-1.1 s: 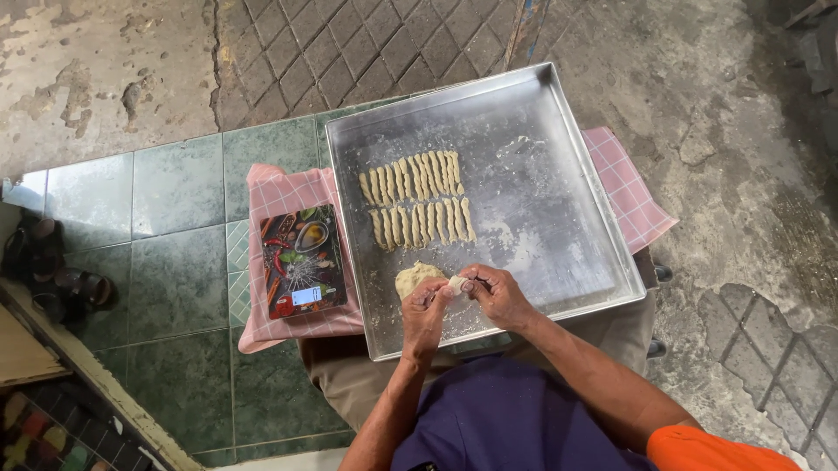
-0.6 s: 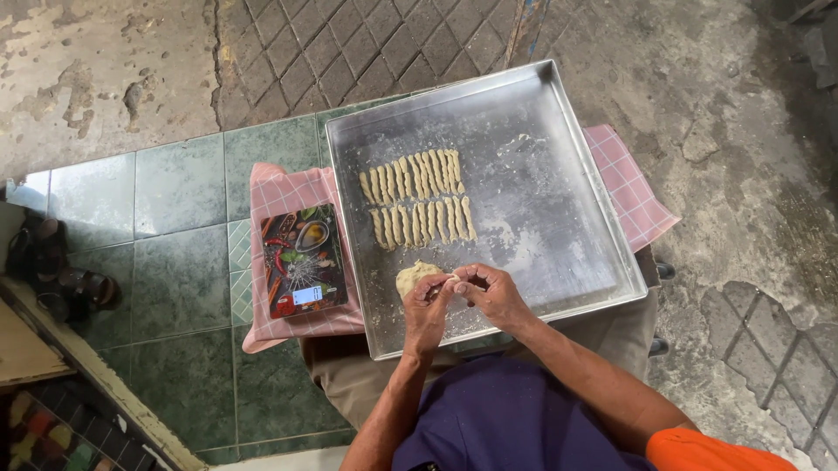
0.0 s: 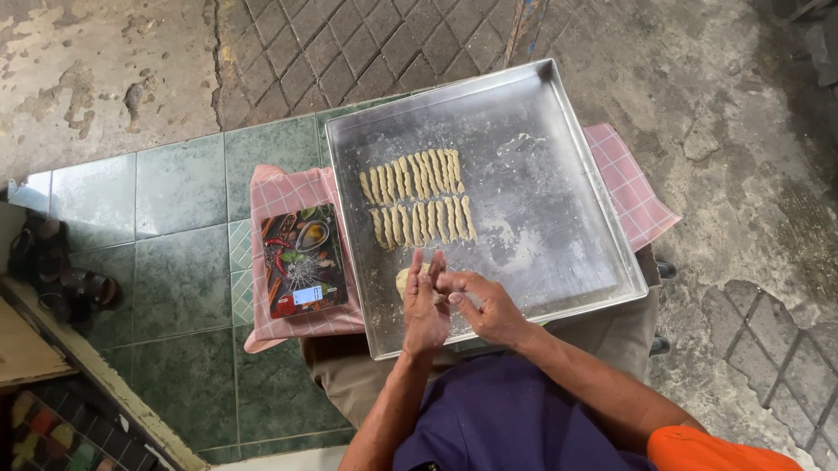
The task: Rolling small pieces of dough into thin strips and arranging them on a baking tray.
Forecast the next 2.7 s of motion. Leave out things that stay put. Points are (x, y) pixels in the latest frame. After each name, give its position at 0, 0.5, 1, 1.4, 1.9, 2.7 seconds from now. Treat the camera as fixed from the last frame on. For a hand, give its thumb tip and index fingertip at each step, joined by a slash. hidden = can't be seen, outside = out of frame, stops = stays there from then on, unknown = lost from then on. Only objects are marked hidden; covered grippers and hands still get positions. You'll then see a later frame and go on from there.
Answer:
small piece of dough: (441, 297) (448, 290) (453, 284) (516, 234) hidden hidden
left hand: (423, 275)/(417, 250) (437, 287)/(435, 242) (425, 273)/(433, 246) (475, 324)/(474, 302) (484, 344)/(478, 328) (482, 342)/(476, 332)
right hand: (448, 292)/(436, 282) (444, 331)/(435, 260) (449, 293)/(447, 275) (522, 257)/(517, 242) (496, 191)/(505, 160) (491, 241)/(500, 206)

